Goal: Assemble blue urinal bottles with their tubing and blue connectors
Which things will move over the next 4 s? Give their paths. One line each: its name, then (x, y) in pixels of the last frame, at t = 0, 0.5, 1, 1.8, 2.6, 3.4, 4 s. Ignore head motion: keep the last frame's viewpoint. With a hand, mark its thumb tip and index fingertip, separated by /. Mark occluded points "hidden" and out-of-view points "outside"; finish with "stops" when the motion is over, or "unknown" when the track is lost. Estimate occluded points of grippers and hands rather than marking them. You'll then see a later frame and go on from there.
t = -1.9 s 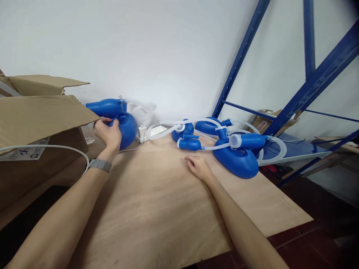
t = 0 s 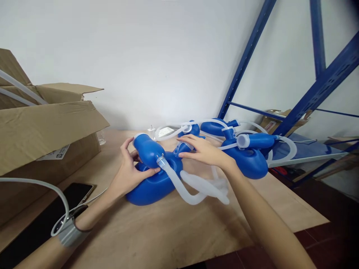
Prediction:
blue connector cup with handle: (149, 150) (145, 147) (145, 149) (145, 149) (145, 149) (145, 149) (164, 144)
coiled white tubing with end cap: (203, 187) (202, 193) (205, 184) hidden (216, 188) (207, 166) (201, 152)
left hand: (158, 168)/(136, 138) (157, 162)/(137, 134) (160, 169)/(154, 148) (151, 176)/(156, 155) (150, 175)/(156, 167) (153, 175)/(157, 170) (152, 167)/(141, 142)
right hand: (182, 151)/(178, 140) (175, 147)/(178, 150) (174, 152)/(181, 154) unknown

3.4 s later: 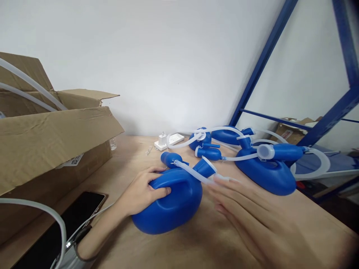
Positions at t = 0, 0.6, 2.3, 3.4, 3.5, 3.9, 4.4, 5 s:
blue urinal bottle: (171, 200) (170, 193) (169, 170) stops
blue connector cup with handle: (171, 159) (185, 153) (192, 194) (194, 195) (201, 185) (199, 184) (198, 190) (197, 191)
coiled white tubing with end cap: (237, 182) (229, 164) (291, 213) stops
round translucent lid: hidden hidden (173, 202) (175, 196) (168, 191) (172, 212) hidden hidden
white plastic ring: hidden hidden (175, 199) (180, 193) (188, 184) (186, 183) (186, 190) (182, 191)
left hand: (172, 188)/(175, 182) (170, 178)/(156, 149) (191, 210)/(176, 178) (184, 195)/(175, 191) (179, 191)/(174, 190) (179, 205)/(172, 216) (185, 213)/(178, 224) (192, 206)/(187, 201)

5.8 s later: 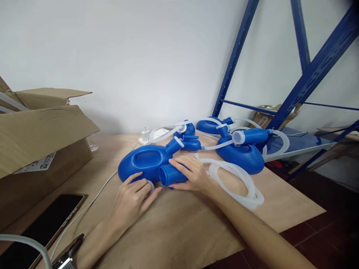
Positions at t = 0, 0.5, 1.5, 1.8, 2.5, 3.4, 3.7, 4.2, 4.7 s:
blue connector cup with handle: (173, 174) (161, 178) (161, 175) (159, 175) (159, 174) (154, 179) (152, 181) (156, 180) (158, 178)
coiled white tubing with end cap: (235, 182) (235, 182) (220, 178) (222, 179) (217, 176) (217, 179) (221, 182) (224, 178) (216, 176)
white plastic ring: (150, 188) (154, 204) stops
left hand: (155, 185)/(148, 196) (155, 183)/(154, 170) (155, 179)/(153, 171) (155, 180)/(152, 171) (155, 181)/(150, 169) (141, 181)/(143, 172) (139, 181)/(142, 172) (144, 186)/(144, 178) (158, 187)/(153, 182)
right hand: (168, 185)/(168, 160) (163, 193)/(165, 172) (181, 154)/(175, 151) (185, 160)/(172, 155) (182, 158)/(176, 159) (169, 179)/(169, 168) (164, 184)/(183, 178) (177, 167)/(191, 167) (182, 157)/(179, 137)

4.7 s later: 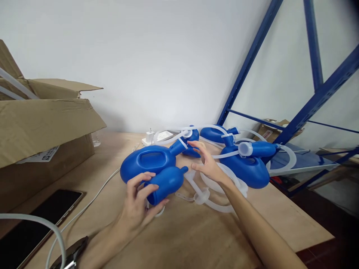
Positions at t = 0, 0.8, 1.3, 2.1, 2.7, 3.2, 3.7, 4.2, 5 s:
blue urinal bottle: (148, 162) (158, 164) (155, 171) stops
blue connector cup with handle: (165, 185) (173, 197) stops
left hand: (161, 193)/(157, 187) (159, 156)/(155, 142) (152, 154)/(149, 153) (145, 156)/(145, 156) stops
right hand: (188, 163)/(186, 142) (177, 142)/(176, 131) (176, 138)/(177, 139) (172, 143)/(172, 147) (173, 136)/(174, 147) (174, 136)/(180, 144) (173, 135)/(178, 143) (171, 136)/(173, 147) (182, 150)/(184, 155)

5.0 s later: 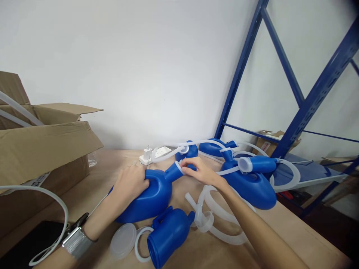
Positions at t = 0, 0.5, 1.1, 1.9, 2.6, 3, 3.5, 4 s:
blue urinal bottle: (149, 196) (152, 198) (182, 193) (169, 168) (184, 187) (183, 191) stops
left hand: (140, 177)/(143, 176) (144, 179)/(148, 179) (173, 181)/(177, 176) (169, 196)/(165, 204) (151, 199)/(148, 199) (155, 177)/(149, 188) (157, 176)/(151, 190) (157, 177)/(152, 190)
right hand: (180, 169)/(182, 175) (186, 179)/(178, 163) (194, 178)/(199, 157) (161, 202)/(157, 174) (151, 199)/(152, 183) (149, 195)/(152, 176) stops

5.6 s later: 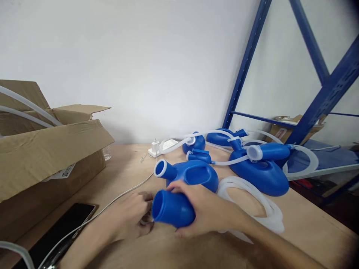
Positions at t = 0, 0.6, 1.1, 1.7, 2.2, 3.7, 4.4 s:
blue connector cup with handle: (173, 209) (172, 200) (169, 203) (171, 194) (165, 188) (170, 207) (169, 203)
white plastic ring: (147, 220) (140, 204) (148, 203) (146, 195) (136, 182) (145, 203) (146, 198)
left hand: (149, 217)/(149, 217) (139, 210)/(149, 182) (150, 209)/(151, 184) (150, 198)/(148, 177) (137, 185)/(139, 167) (146, 217)/(151, 192) (145, 213)/(151, 191)
right hand: (177, 238)/(164, 190) (173, 227)/(171, 182) (169, 207)/(168, 185) (172, 196)/(169, 177) (170, 204)/(182, 166) unknown

